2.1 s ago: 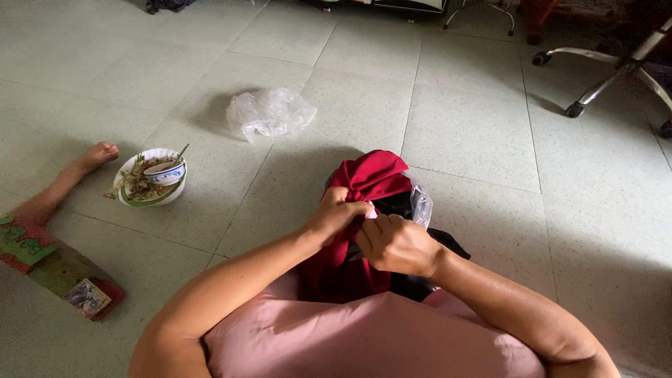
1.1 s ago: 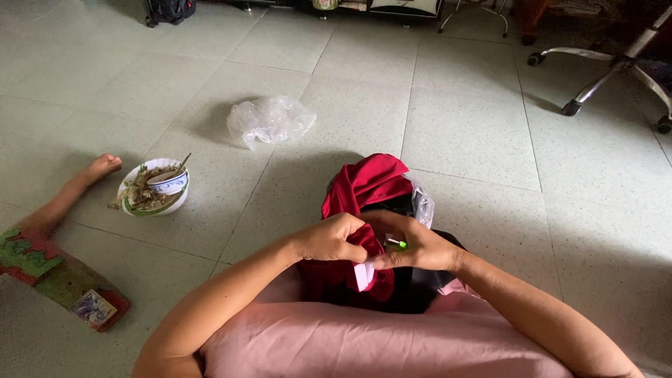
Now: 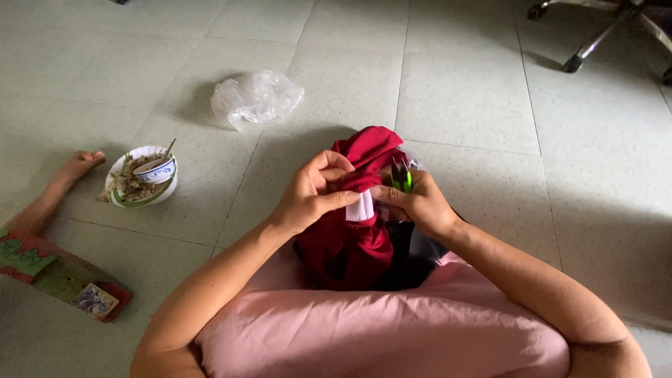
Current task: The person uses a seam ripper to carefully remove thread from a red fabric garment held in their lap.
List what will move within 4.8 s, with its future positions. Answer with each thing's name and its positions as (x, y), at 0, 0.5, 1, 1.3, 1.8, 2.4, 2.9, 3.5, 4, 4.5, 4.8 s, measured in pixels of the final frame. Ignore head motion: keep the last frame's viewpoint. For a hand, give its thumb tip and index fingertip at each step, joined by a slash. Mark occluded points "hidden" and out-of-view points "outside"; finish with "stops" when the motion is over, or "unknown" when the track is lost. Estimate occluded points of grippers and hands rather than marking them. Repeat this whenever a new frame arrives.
green thread snips: (401, 175) (389, 193) (398, 199) (409, 186) (395, 218) (396, 228) (393, 233) (381, 259) (398, 211) (399, 202) (399, 202)
left hand: (358, 197)/(352, 167) (354, 189)/(343, 165) (352, 182)/(341, 170) (352, 184)/(342, 166) (364, 226)/(370, 224) (363, 238)/(381, 226) (364, 243)/(382, 240) (364, 233)/(371, 237) (363, 217)/(378, 214) (363, 212)/(375, 201) (377, 213)/(381, 204)
right hand: (367, 190)/(378, 194) (375, 200)/(376, 180) (372, 194)/(376, 188) (382, 189)/(386, 198) (373, 233)/(379, 227) (376, 235)/(376, 234) (375, 244)/(367, 237) (366, 252)/(379, 247) (373, 214)/(378, 208) (382, 207)/(382, 196) (382, 205)/(380, 196)

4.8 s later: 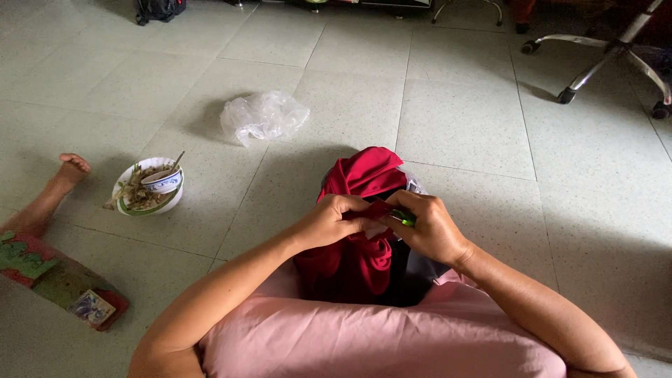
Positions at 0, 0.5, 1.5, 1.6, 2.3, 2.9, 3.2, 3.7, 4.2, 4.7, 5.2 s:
green thread snips: (401, 217) (411, 208) (411, 206) (412, 207) (407, 208) (406, 212) (397, 231) (397, 217) (390, 220) (396, 203) (381, 205)
left hand: (380, 228)/(384, 219) (370, 213)/(370, 197) (374, 222)/(365, 205) (374, 214)/(367, 192) (382, 226)/(384, 215) (375, 203)/(381, 209) (367, 182)/(376, 215) (367, 232)/(370, 236) (359, 225)/(360, 222) (352, 194)/(356, 192) (353, 201)/(361, 192)
right hand: (385, 220)/(383, 211) (389, 208)/(393, 201) (393, 205)/(397, 197) (393, 204)/(397, 197) (391, 205)/(395, 199) (388, 208)/(388, 202) (379, 229)/(376, 211) (377, 220)/(372, 200) (368, 231)/(365, 223) (380, 211)/(380, 196) (377, 214)/(377, 196)

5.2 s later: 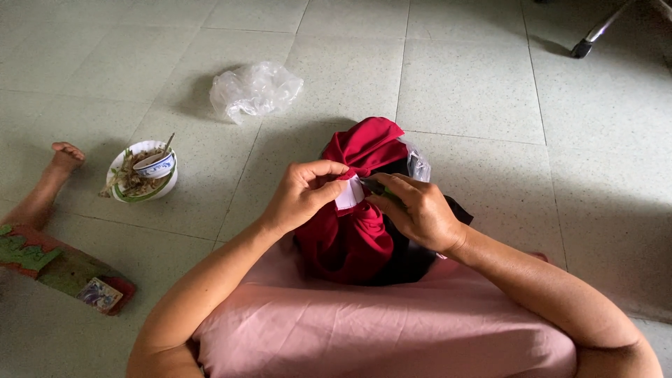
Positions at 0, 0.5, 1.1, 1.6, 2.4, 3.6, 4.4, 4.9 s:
green thread snips: (376, 187) (373, 189) (370, 190) (372, 189) (387, 197) (368, 212) (395, 193) (397, 188)
left hand: (346, 184)/(354, 173) (349, 190)/(360, 177) (352, 198)/(360, 182) (354, 196)/(365, 184) (360, 182)/(374, 187) (353, 179)/(359, 171) (363, 187)/(366, 176) (365, 189)/(366, 190)
right hand: (372, 196)/(372, 177) (366, 199)/(368, 179) (368, 202)/(371, 184) (366, 200)/(370, 184) (371, 199)/(376, 188) (377, 213)/(374, 187) (385, 194)/(378, 183) (387, 191)/(383, 176)

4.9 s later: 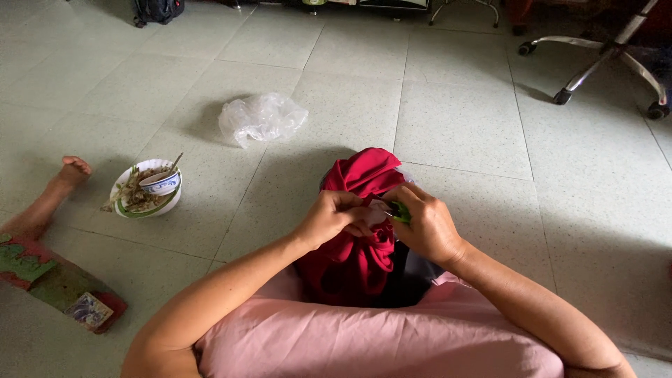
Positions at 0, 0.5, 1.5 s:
green thread snips: (397, 212) (385, 219) (400, 194)
left hand: (368, 212)/(369, 213) (372, 213)/(375, 213) (347, 187)/(351, 192)
right hand: (388, 215)/(384, 201) (373, 226)/(377, 206) (384, 200)/(387, 191)

